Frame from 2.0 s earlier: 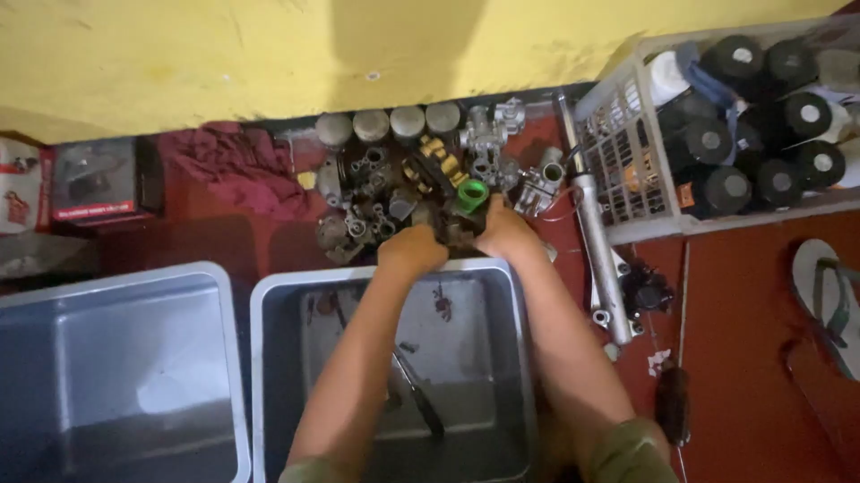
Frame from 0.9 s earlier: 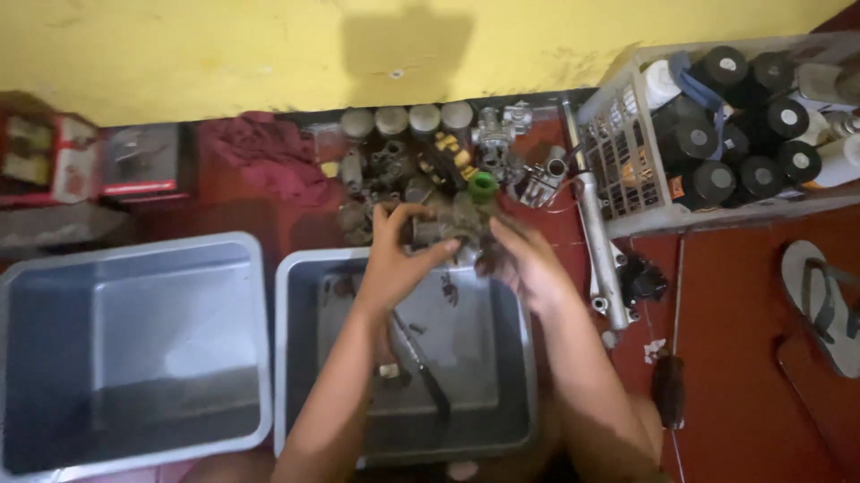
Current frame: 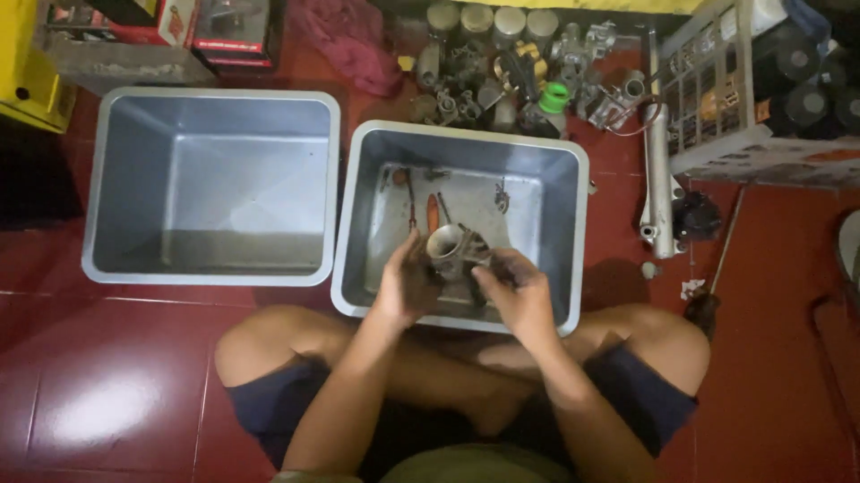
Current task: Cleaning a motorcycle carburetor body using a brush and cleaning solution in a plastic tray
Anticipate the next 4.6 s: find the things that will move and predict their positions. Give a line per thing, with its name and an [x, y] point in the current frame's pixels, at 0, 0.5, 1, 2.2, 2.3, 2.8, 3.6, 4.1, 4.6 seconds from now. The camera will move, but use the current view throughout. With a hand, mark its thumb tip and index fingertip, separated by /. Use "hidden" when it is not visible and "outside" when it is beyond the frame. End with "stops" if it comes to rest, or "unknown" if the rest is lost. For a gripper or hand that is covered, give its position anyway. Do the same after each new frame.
metal carburetor body: [457, 252] [441, 260] [442, 257] [402, 229] [403, 232] [348, 223] [388, 228] [394, 229] [386, 244]
small red-shafted screwdriver: [413, 221] [413, 221] [413, 221] hidden hidden [405, 232] [448, 290] [439, 298] [434, 289]
left hand: [415, 215]/[447, 215] [416, 242]/[447, 251] [412, 228]/[443, 241] [378, 214]/[394, 212] [377, 214]/[395, 212] [308, 207]/[334, 205] [365, 215]/[387, 216] [370, 215]/[392, 218] [340, 222]/[369, 214]
right hand: [472, 271]/[483, 263] [437, 306]/[445, 267] [440, 304]/[448, 268] [485, 287]/[491, 279] [466, 289]/[467, 280] [404, 258]/[414, 241] [464, 297]/[450, 305] [450, 292]/[435, 297] [445, 294]/[437, 293]

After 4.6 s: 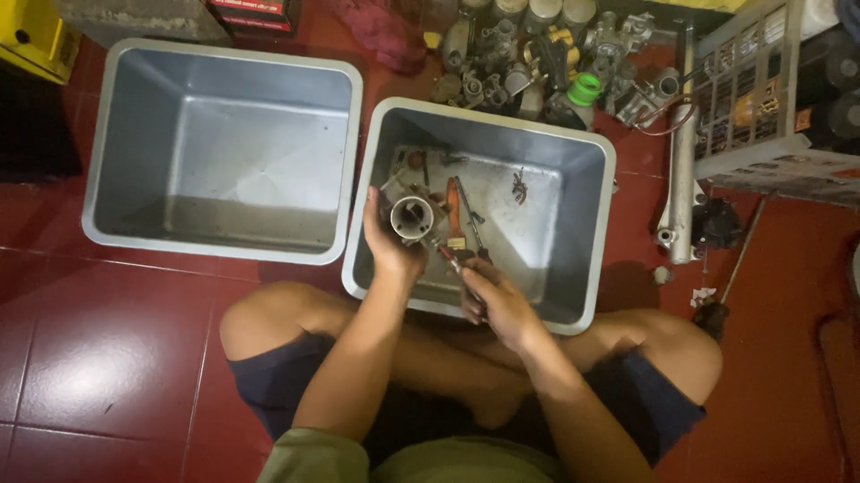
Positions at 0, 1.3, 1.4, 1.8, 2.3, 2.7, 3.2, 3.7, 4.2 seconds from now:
metal carburetor body: [413, 217] [429, 219] [431, 219] [433, 225] [436, 226] [438, 225] [422, 208] [437, 213] [411, 183]
long black-handled screwdriver: [478, 240] [478, 240] [478, 240] [478, 240] [478, 240] [478, 240] [478, 240] [483, 244] [506, 244]
small red-shafted screwdriver: [457, 266] [476, 264] [476, 264] [474, 267] [473, 272] [474, 272] [502, 259] [472, 271] [472, 271]
left hand: [369, 191]/[397, 187] [391, 190]/[415, 198] [395, 191]/[418, 198] [399, 191]/[420, 198] [399, 198]/[422, 199] [404, 201]/[422, 196] [401, 188]/[420, 195] [420, 191]/[436, 199] [390, 171]/[411, 179]
right hand: [467, 271]/[458, 271] [466, 269]/[470, 263] [469, 269]/[470, 264] [465, 270]/[471, 261] [475, 257]/[465, 265] [464, 271]/[459, 264] [488, 266]/[492, 255] [501, 281]/[505, 267] [525, 286]/[519, 265]

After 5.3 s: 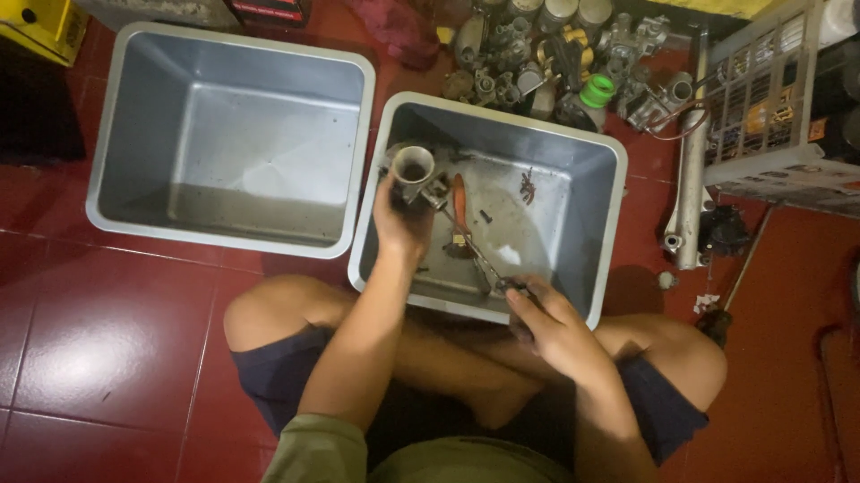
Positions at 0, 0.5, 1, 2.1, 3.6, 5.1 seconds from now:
metal carburetor body: [415, 177] [395, 180] [396, 182] [409, 183] [423, 186] [432, 192]
long black-handled screwdriver: [497, 279] [474, 273] [471, 273] [474, 272] [480, 275] [485, 276]
left hand: [388, 164]/[405, 163] [367, 172]/[385, 160] [377, 174]/[378, 162] [395, 171]/[396, 161] [405, 164]/[413, 167] [419, 176]/[414, 178]
right hand: [508, 289]/[506, 313] [472, 294]/[478, 275] [473, 303]/[475, 277] [474, 298]/[473, 276] [485, 283]/[472, 268] [488, 282]/[485, 306]

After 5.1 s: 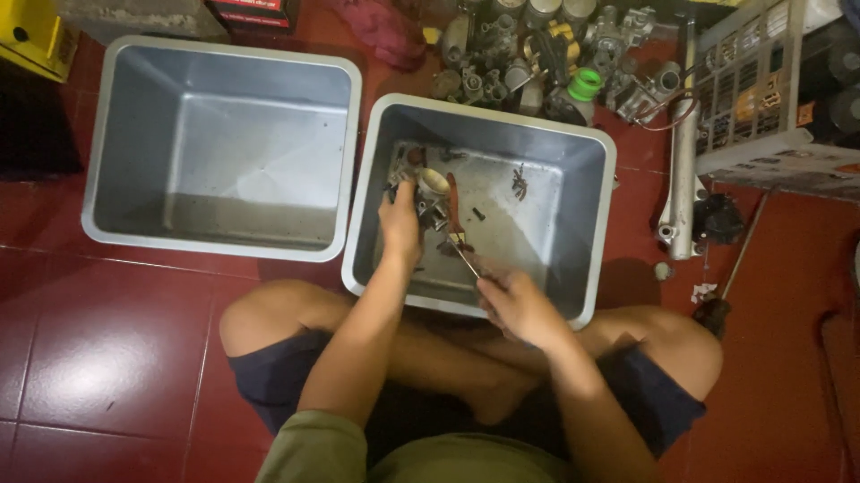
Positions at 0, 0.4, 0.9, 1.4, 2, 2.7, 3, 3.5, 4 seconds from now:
long black-handled screwdriver: [478, 276] [476, 275] [479, 275] [485, 271] [519, 280] [507, 289] [496, 286] [494, 289] [485, 293]
left hand: [410, 179]/[406, 181] [413, 179]/[407, 180] [409, 174]/[412, 171] [402, 175]/[403, 172] [388, 166]/[393, 173] [402, 189]/[421, 189] [399, 187]/[420, 187] [396, 185]/[417, 182] [391, 178]/[412, 178]
right hand: [482, 282]/[480, 306] [477, 282]/[476, 285] [482, 284]/[470, 252] [476, 276]/[484, 268] [520, 302]/[519, 276] [515, 288]/[497, 276] [509, 285]/[489, 278] [506, 277]/[487, 273] [488, 284]/[467, 279]

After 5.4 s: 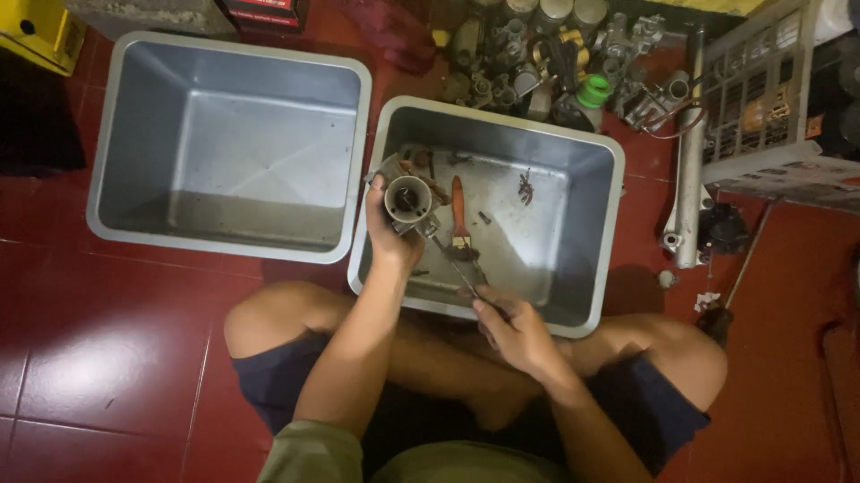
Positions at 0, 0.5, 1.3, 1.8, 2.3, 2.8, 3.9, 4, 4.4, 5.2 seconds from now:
metal carburetor body: [407, 200] [408, 201] [404, 197] [416, 192] [426, 189] [424, 189] [421, 174] [415, 177] [414, 180] [416, 185]
long black-handled screwdriver: [476, 294] [473, 296] [474, 296] [477, 291] [483, 284] [484, 291] [504, 263] [497, 263] [497, 262] [490, 289]
left hand: [371, 182]/[399, 171] [376, 181]/[403, 169] [368, 180]/[398, 170] [390, 167]/[393, 164] [400, 162]/[399, 171] [398, 163]/[401, 167] [410, 165]/[398, 156] [377, 166]/[397, 159] [412, 180]/[394, 160] [412, 179]/[422, 179]
right hand: [474, 298]/[468, 318] [471, 303]/[468, 291] [482, 297]/[463, 308] [471, 278]/[492, 327] [483, 296]/[483, 288] [480, 299]/[478, 277] [504, 270]/[495, 248] [498, 273]/[488, 251] [496, 274]/[492, 250] [495, 288]/[485, 264]

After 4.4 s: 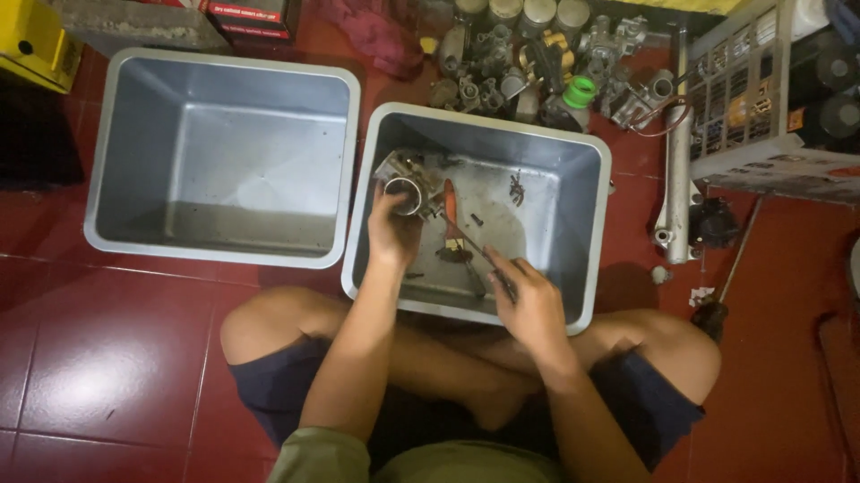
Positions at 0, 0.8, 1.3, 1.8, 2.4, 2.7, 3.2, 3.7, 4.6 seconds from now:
metal carburetor body: [408, 186] [411, 192] [413, 191] [414, 191] [414, 190] [415, 190] [418, 191] [415, 190] [427, 192]
long black-handled screwdriver: [492, 266] [485, 292] [481, 293] [482, 289] [478, 291] [480, 291] [479, 284] [482, 285] [487, 280]
left hand: [406, 187]/[388, 167] [406, 185]/[416, 185] [408, 191]/[420, 182] [412, 191]/[417, 187] [412, 186]/[422, 182] [409, 193]/[418, 185] [418, 190]/[423, 184] [411, 183]/[422, 179] [423, 196]/[435, 192]
right hand: [491, 277]/[486, 254] [490, 291]/[480, 268] [485, 292]/[475, 270] [479, 293]/[476, 282] [479, 290]/[471, 270] [479, 292]/[473, 279] [477, 297]/[473, 265] [489, 278]/[477, 261] [483, 287]/[480, 277]

